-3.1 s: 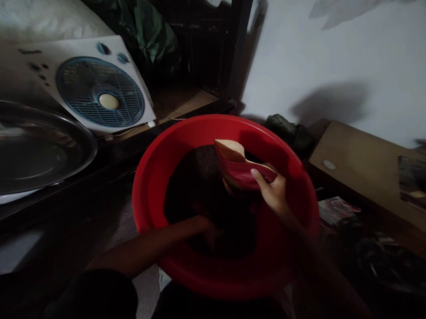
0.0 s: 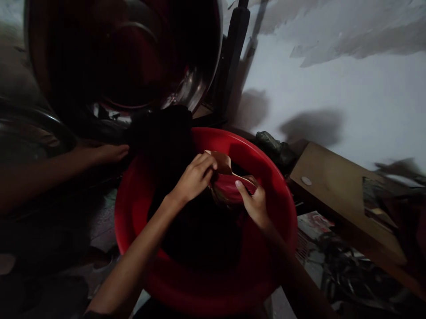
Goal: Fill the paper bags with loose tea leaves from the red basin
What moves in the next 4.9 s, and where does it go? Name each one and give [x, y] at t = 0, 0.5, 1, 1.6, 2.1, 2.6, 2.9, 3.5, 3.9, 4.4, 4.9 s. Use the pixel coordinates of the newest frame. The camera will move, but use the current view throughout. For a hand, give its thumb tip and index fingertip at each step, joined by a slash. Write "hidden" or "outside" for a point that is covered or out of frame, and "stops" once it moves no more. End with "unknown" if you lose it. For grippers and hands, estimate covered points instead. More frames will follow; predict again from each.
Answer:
left hand: [212, 169]/[219, 172] [212, 233]/[220, 222] [207, 269]/[218, 241] [211, 164]/[220, 162] [189, 161]/[195, 162] [189, 227]/[194, 199] [189, 227]/[199, 220] [219, 160]/[230, 158] [196, 160]/[198, 158] [172, 215]/[180, 197] unknown

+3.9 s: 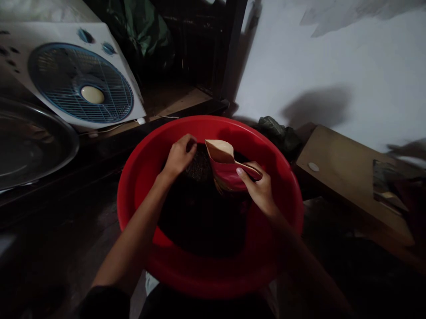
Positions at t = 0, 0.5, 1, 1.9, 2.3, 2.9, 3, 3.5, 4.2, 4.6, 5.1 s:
left hand: [196, 150]/[199, 148] [175, 206]/[182, 188] unknown

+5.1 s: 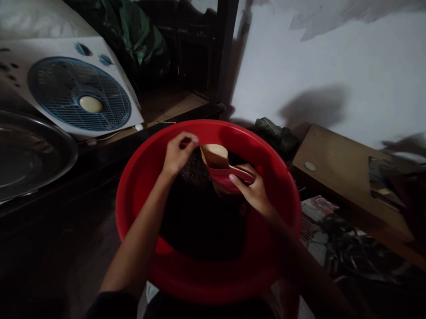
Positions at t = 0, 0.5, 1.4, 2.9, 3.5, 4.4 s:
left hand: [198, 147]/[199, 143] [185, 189]/[184, 178] [215, 156]/[220, 149] [215, 163]/[221, 161] [193, 195]/[189, 176] [215, 159]/[226, 144]

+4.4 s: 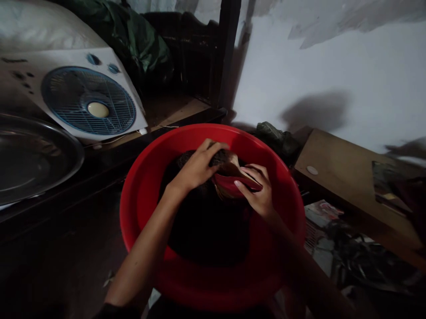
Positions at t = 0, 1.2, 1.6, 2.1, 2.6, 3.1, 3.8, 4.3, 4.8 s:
red and brown paper bag: [233, 178] [230, 176] [229, 177] [231, 181] [227, 176] [229, 176] [230, 181] [223, 175] [231, 176]
left hand: [219, 162]/[229, 147] [207, 185]/[204, 179] [217, 148]/[213, 145] [232, 166]/[237, 156] [209, 210]/[208, 186] [206, 174]/[202, 169] [227, 166]/[232, 164] [204, 167]/[202, 164] unknown
right hand: [238, 180]/[240, 168] [237, 181]/[240, 169] [233, 179]/[234, 168] [234, 181]/[234, 169] [235, 181]/[235, 172] [235, 181]/[235, 173] [233, 180]/[234, 172] [232, 181]/[231, 177] [241, 182]/[251, 167]

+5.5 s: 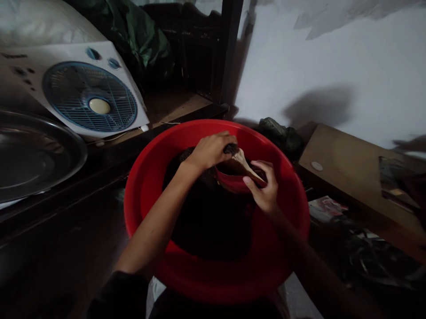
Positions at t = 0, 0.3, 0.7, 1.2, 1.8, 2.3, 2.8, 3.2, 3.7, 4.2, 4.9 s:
left hand: [230, 154]/[235, 148] [241, 153]/[244, 150] [217, 204]/[215, 187] [219, 191]/[218, 181] [232, 154]/[234, 151] [208, 153]/[209, 153] [215, 223]/[222, 207] [208, 148]/[205, 149] [237, 157]/[243, 152] [191, 188]/[189, 176] [202, 175]/[202, 175]
right hand: [244, 176]/[252, 163] [250, 174]/[252, 164] [248, 174]/[250, 164] [249, 174]/[248, 167] [251, 172]/[244, 167] [252, 172]/[244, 168] [251, 172]/[245, 169] [251, 171]/[244, 170] [252, 171]/[245, 170] [249, 171]/[242, 170] [249, 171]/[242, 171]

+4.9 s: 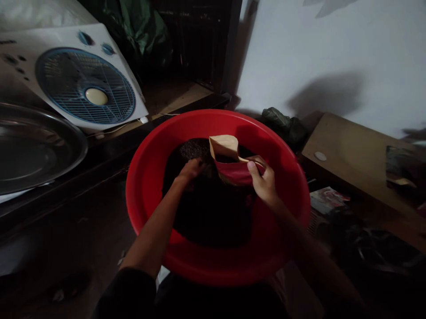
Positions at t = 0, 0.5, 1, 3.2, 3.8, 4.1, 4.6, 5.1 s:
left hand: [203, 167]/[203, 167] [248, 139]/[242, 142] unknown
right hand: [250, 161]/[242, 161] [248, 161]/[241, 160] [248, 162]/[242, 162] [242, 164]/[234, 164] [238, 164]/[231, 162] stops

